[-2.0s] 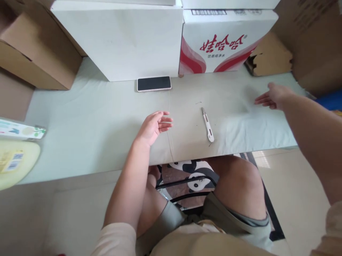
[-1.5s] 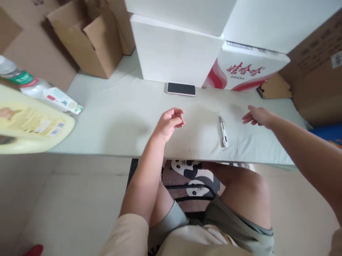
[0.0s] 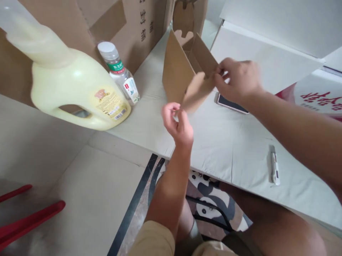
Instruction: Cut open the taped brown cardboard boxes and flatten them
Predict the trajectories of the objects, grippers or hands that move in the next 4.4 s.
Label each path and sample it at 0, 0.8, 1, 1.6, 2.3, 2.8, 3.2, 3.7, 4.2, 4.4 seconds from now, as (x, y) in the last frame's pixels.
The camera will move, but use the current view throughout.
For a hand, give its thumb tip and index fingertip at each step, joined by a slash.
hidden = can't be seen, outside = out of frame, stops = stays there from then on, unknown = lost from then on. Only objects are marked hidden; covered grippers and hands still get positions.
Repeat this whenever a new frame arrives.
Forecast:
small taped brown cardboard box: (188, 71) (264, 147) (249, 147) (239, 147) (238, 148) (239, 127) (248, 126) (248, 141) (234, 150) (232, 151)
left hand: (179, 110)/(179, 108) (270, 124)/(262, 116) (265, 118)/(253, 127) (255, 115)/(244, 126) (243, 117)/(247, 117) unknown
right hand: (218, 77)/(217, 75) (297, 160)/outside unknown

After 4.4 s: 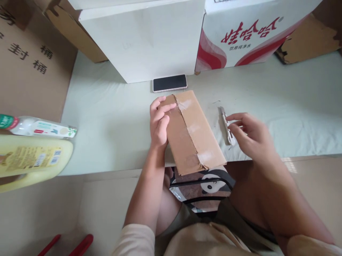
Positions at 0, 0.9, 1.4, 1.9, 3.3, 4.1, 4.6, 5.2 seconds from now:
small taped brown cardboard box: (193, 133) (199, 135) (214, 134) (213, 134) (211, 134) (214, 134) stops
white utility knife: (227, 127) (273, 135) (282, 149) (267, 147) (229, 139) (276, 168) (297, 179) (278, 176)
left hand: (167, 117)/(175, 107) (172, 118)/(181, 109) (192, 126)/(194, 110) (190, 128)/(195, 112) (191, 128)/(193, 112) stops
right hand: (227, 126)/(221, 123) (263, 128)/(272, 117) (313, 135)/(246, 127) (238, 145)/(230, 127) (219, 140)/(216, 137) (261, 158)/(253, 158) (287, 166)/(267, 169) (278, 171)/(255, 169)

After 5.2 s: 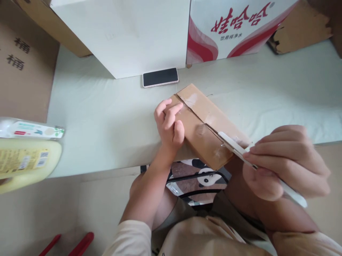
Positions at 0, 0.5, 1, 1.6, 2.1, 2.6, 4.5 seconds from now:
small taped brown cardboard box: (205, 127) (205, 128) (205, 125) (205, 125) (207, 125) (207, 125) (203, 100)
white utility knife: (260, 168) (249, 169) (244, 159) (252, 161) (299, 188) (297, 130) hidden
left hand: (178, 122)/(181, 106) (178, 122)/(182, 106) (178, 121)/(181, 105) (178, 121)/(181, 104) (179, 122)/(180, 105) (177, 121)/(180, 105) (155, 105)/(163, 107)
right hand: (261, 163)/(242, 162) (248, 173)/(234, 163) (251, 169)/(231, 153) (256, 161)/(242, 161) (310, 184)/(283, 189) (338, 129)/(291, 123) (216, 127)/(234, 117)

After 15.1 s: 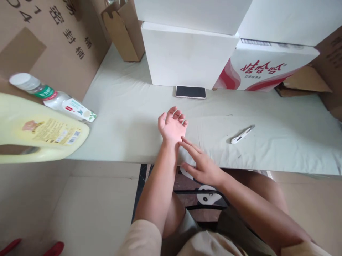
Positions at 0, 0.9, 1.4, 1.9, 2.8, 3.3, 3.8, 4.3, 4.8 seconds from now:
left hand: (164, 111)/(173, 109) (173, 110)/(175, 122) (173, 110)/(174, 122) (173, 110)/(174, 122) (178, 112)/(177, 122) (182, 115)/(178, 123) (182, 118)/(179, 121) (184, 118)/(181, 118) (187, 118)/(185, 118)
right hand: (183, 162)/(177, 146) (275, 185)/(288, 205) (252, 168)/(266, 183) (209, 164)/(207, 153) (203, 133)/(202, 131) stops

